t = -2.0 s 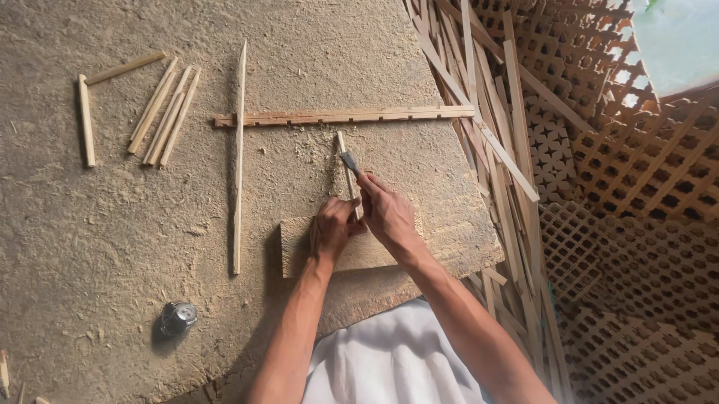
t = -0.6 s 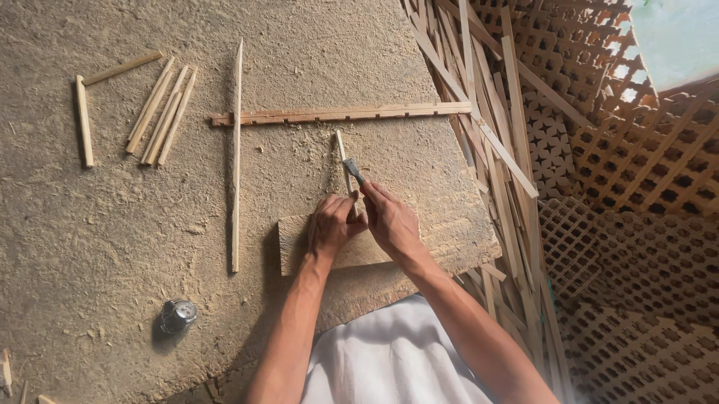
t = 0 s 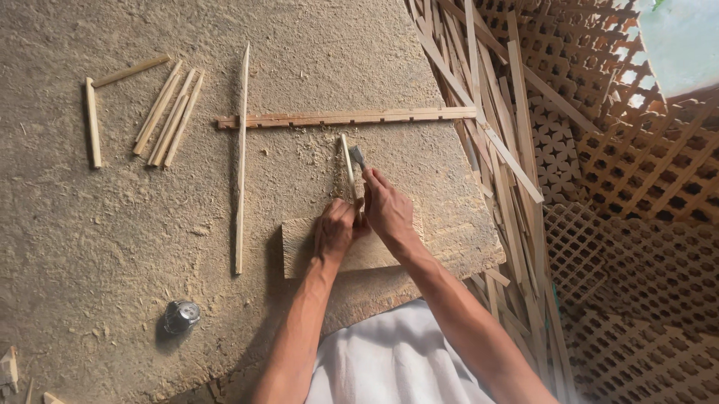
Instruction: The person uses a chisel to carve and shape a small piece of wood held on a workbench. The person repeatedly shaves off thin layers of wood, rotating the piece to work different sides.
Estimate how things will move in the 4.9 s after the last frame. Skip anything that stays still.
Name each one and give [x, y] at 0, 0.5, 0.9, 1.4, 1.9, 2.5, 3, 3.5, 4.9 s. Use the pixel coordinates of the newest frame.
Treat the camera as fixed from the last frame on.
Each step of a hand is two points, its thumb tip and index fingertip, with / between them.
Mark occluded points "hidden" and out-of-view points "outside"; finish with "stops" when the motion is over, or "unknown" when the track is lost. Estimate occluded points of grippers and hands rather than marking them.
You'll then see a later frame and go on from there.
red-handled chisel: [365, 171] [367, 186] [366, 191] [371, 191] [370, 194] [365, 189] [366, 193] [360, 169] [368, 186]
left hand: [366, 217]/[360, 206] [368, 228]/[361, 208] [371, 224]/[361, 206] [371, 231]/[359, 200] [368, 227]/[356, 206] [366, 227]/[358, 207] [369, 223]/[358, 207] [356, 217]/[354, 207] [338, 217]/[338, 223]
right hand: [368, 186]/[362, 171] [378, 205]/[372, 187] [374, 213]/[367, 194] [378, 210]/[374, 193] [376, 215]/[372, 197] [368, 214]/[364, 192] [369, 217]/[365, 194] [359, 193]/[357, 170] [373, 210]/[375, 189]

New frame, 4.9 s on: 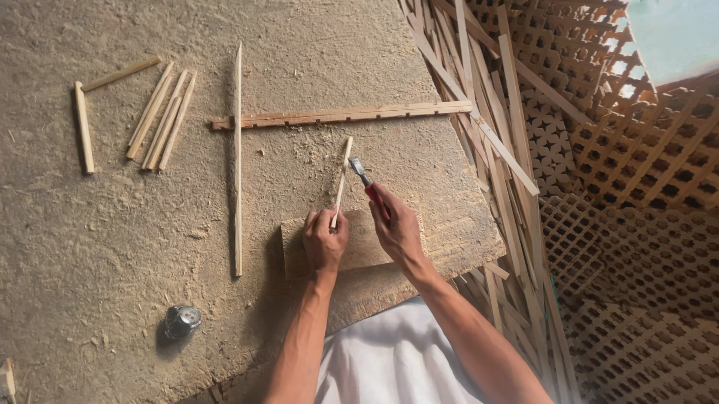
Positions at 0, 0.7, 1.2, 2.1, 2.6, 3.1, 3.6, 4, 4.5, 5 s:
red-handled chisel: [367, 183] [359, 204] [354, 199] [355, 201] [353, 196] [347, 171] [351, 198] stops
left hand: [337, 214]/[337, 221] [341, 200]/[337, 197] [344, 201]/[337, 199] [344, 203]/[339, 198] [343, 205]/[338, 202] [349, 206]/[340, 203] [343, 202]/[338, 205] stops
right hand: [372, 206]/[374, 185] [364, 225]/[364, 203] [359, 224]/[354, 201] [360, 223]/[356, 202] [355, 219]/[351, 198] [346, 193]/[345, 169] [355, 223]/[350, 202] [351, 216]/[349, 194] [356, 213]/[355, 189] [356, 221]/[356, 201]

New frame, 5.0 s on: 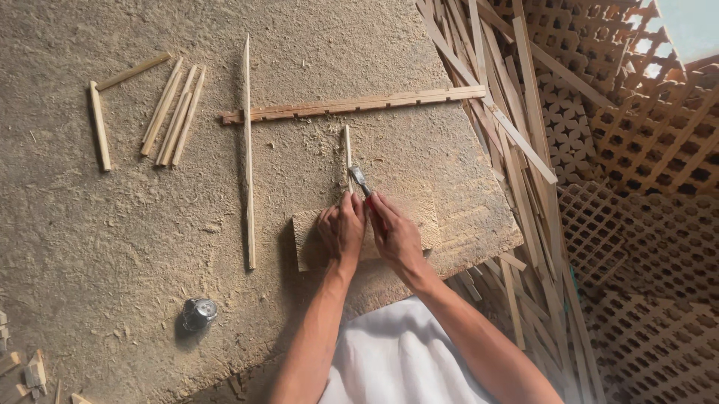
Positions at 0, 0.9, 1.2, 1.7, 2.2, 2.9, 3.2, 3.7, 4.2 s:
red-handled chisel: [366, 191] [367, 186] [369, 193] [364, 178] [365, 164] [372, 187] [370, 185] stops
right hand: [369, 216]/[368, 196] [370, 209]/[366, 188] [373, 216]/[368, 195] [366, 201]/[363, 181] [365, 183]/[359, 162] [373, 210]/[369, 188] [372, 209]/[368, 187] [370, 210]/[364, 186] [368, 207]/[363, 182]

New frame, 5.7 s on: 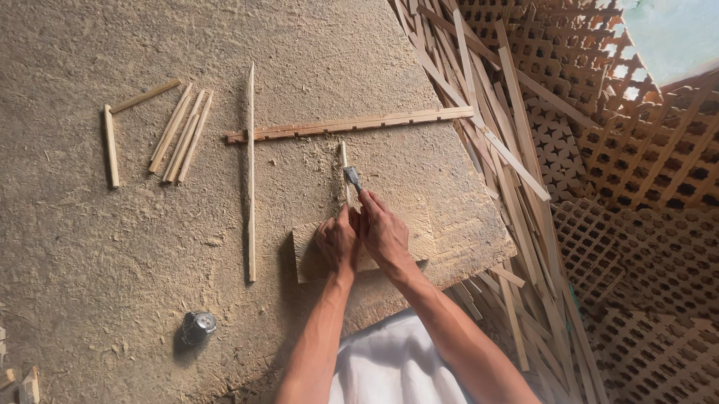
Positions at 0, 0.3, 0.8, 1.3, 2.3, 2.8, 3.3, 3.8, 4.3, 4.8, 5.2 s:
red-handled chisel: [361, 191] [359, 188] [354, 167] [355, 166] [365, 206] [363, 204] [360, 197] [361, 204] [354, 180] [365, 208] [368, 205]
right hand: [360, 212]/[356, 191] [360, 209]/[355, 191] [355, 186]/[350, 168] [358, 185]/[351, 167] [366, 227]/[363, 207] [366, 228]/[362, 206] [360, 219]/[357, 199] [358, 226]/[355, 206] [355, 200]/[349, 179] [370, 230]/[363, 210] [372, 224]/[368, 205]

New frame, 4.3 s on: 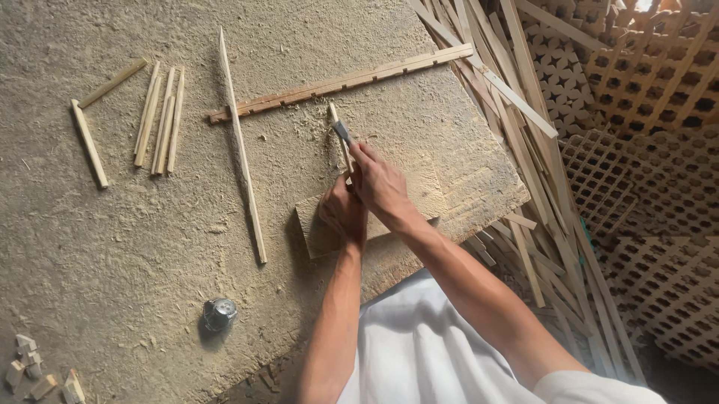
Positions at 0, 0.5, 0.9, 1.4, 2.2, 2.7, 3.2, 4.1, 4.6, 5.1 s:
red-handled chisel: [351, 145] [366, 173] [369, 170] [366, 161] [362, 146] [356, 132] [360, 137] [365, 167] [360, 145] [356, 136]
right hand: [355, 167]/[345, 144] [375, 197]/[365, 176] [376, 189]/[369, 170] [371, 184]/[364, 164] [368, 172]/[362, 149] [358, 153]/[352, 133] [365, 155]/[355, 135] [372, 192]/[365, 171] [363, 170]/[355, 148] [357, 162]/[351, 139]

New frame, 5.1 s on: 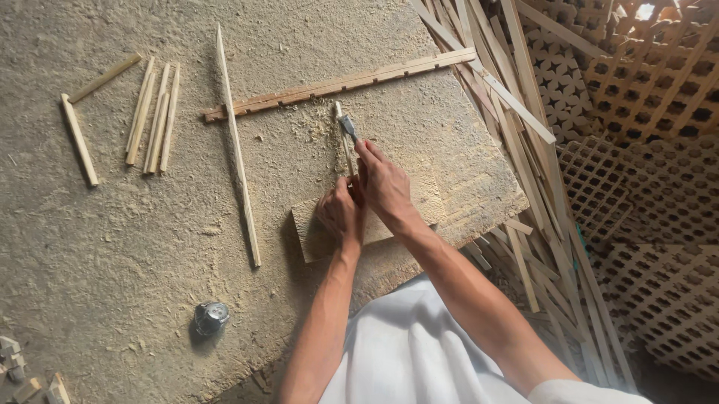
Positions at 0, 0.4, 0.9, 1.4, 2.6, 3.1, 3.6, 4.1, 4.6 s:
red-handled chisel: [357, 141] [351, 125] [357, 134] [359, 137] [356, 133] [375, 154] [360, 137] [350, 133] [350, 135]
left hand: [361, 182]/[358, 186] [359, 184]/[357, 187] [357, 181]/[357, 186] [358, 181]/[357, 187] [348, 189]/[352, 192] [357, 180]/[357, 190] [355, 178]/[347, 161] stops
right hand: [358, 168]/[353, 144] [354, 148]/[346, 129] [357, 157]/[351, 138] [360, 159]/[353, 139] [367, 162]/[352, 132] [379, 177]/[372, 152] [367, 171]/[359, 137] [358, 165]/[347, 138] [362, 171]/[351, 138]

